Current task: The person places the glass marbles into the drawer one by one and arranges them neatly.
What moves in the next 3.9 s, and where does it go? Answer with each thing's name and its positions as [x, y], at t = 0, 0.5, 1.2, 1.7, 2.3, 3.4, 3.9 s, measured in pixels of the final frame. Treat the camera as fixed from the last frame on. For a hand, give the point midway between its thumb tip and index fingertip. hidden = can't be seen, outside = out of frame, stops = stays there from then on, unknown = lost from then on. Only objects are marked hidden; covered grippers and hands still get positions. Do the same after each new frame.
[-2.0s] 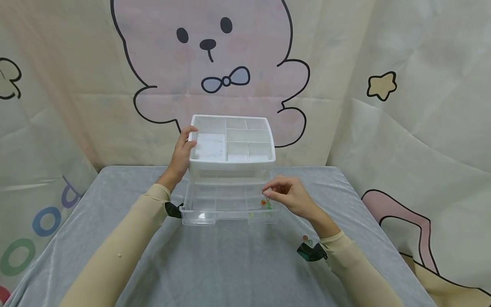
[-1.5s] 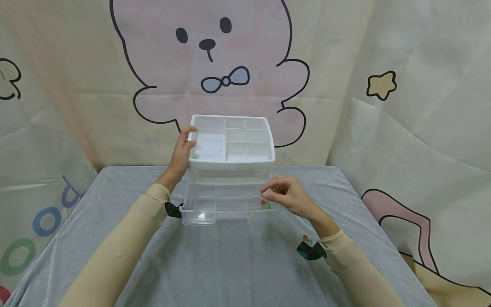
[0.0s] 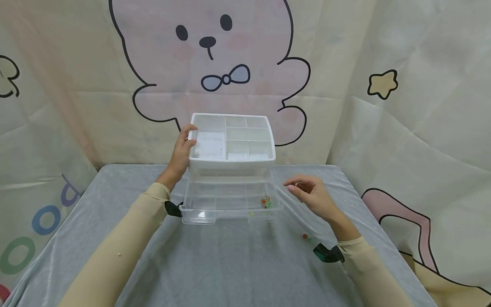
right hand: [291, 189] [298, 195] [306, 211] [310, 230] [314, 243] [314, 241] [315, 234]

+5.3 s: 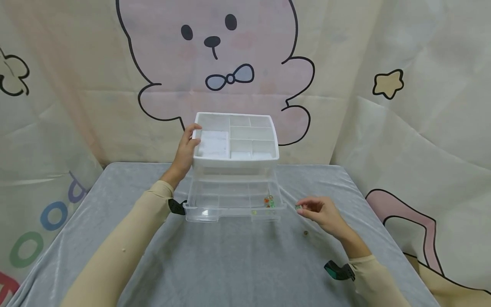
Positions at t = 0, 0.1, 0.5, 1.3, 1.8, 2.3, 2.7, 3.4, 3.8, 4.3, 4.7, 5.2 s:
green glass marble: [298, 207] [296, 206] [295, 204] [290, 197] [283, 196] [279, 193] [273, 190] [265, 191] [264, 192] [264, 194] hidden hidden
right hand: [302, 210] [301, 209] [300, 207] [293, 201] [287, 199] [283, 196] [278, 193] [269, 193] [268, 194] [268, 196] [272, 192] [285, 189]

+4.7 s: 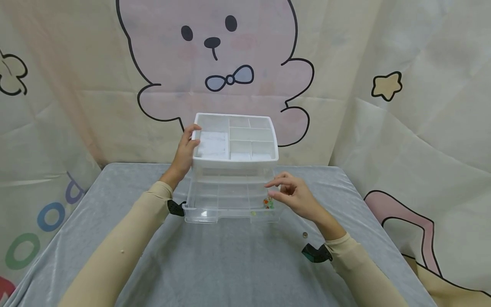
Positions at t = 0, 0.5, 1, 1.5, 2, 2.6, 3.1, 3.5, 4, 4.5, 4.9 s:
right hand: [272, 192] [285, 190] [296, 197] [300, 204] [305, 211] [309, 223] [309, 234] stops

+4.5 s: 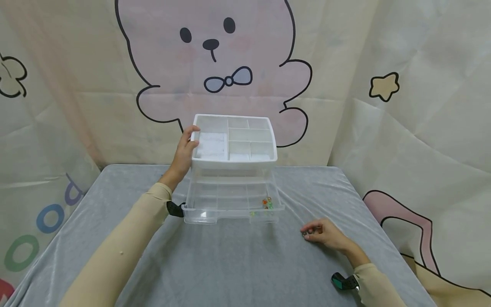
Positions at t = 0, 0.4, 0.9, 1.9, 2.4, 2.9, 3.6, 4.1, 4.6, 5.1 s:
dark brown glass marble: [304, 234] [304, 233] [302, 229] [299, 217] [297, 213] [292, 209] [289, 198] [287, 190] [282, 183] [273, 181]
right hand: [308, 237] [308, 236] [307, 232] [303, 220] [300, 216] [297, 213] [294, 203] [292, 193] [288, 187] [280, 186]

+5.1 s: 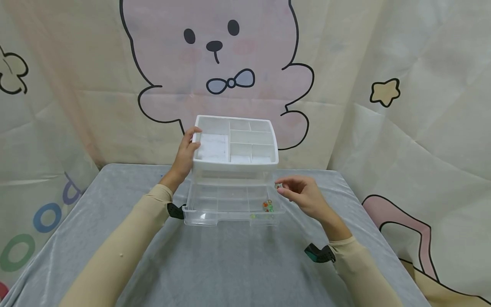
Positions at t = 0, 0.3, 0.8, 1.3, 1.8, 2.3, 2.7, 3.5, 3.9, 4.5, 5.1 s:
dark brown glass marble: [278, 185] [272, 186] [268, 186] [265, 188] [260, 211] stops
right hand: [282, 189] [277, 189] [270, 189] [267, 191] [266, 191] [269, 190] [272, 190] [272, 198] [268, 208] [262, 219] [251, 237]

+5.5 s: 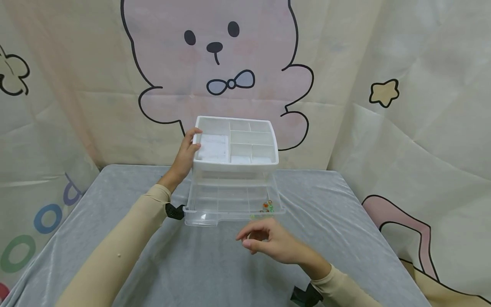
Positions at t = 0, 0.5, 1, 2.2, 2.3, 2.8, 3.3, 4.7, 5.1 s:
right hand: [244, 243] [238, 245] [233, 246] [233, 221] [233, 221] [234, 218] [234, 218] [236, 211] [237, 208]

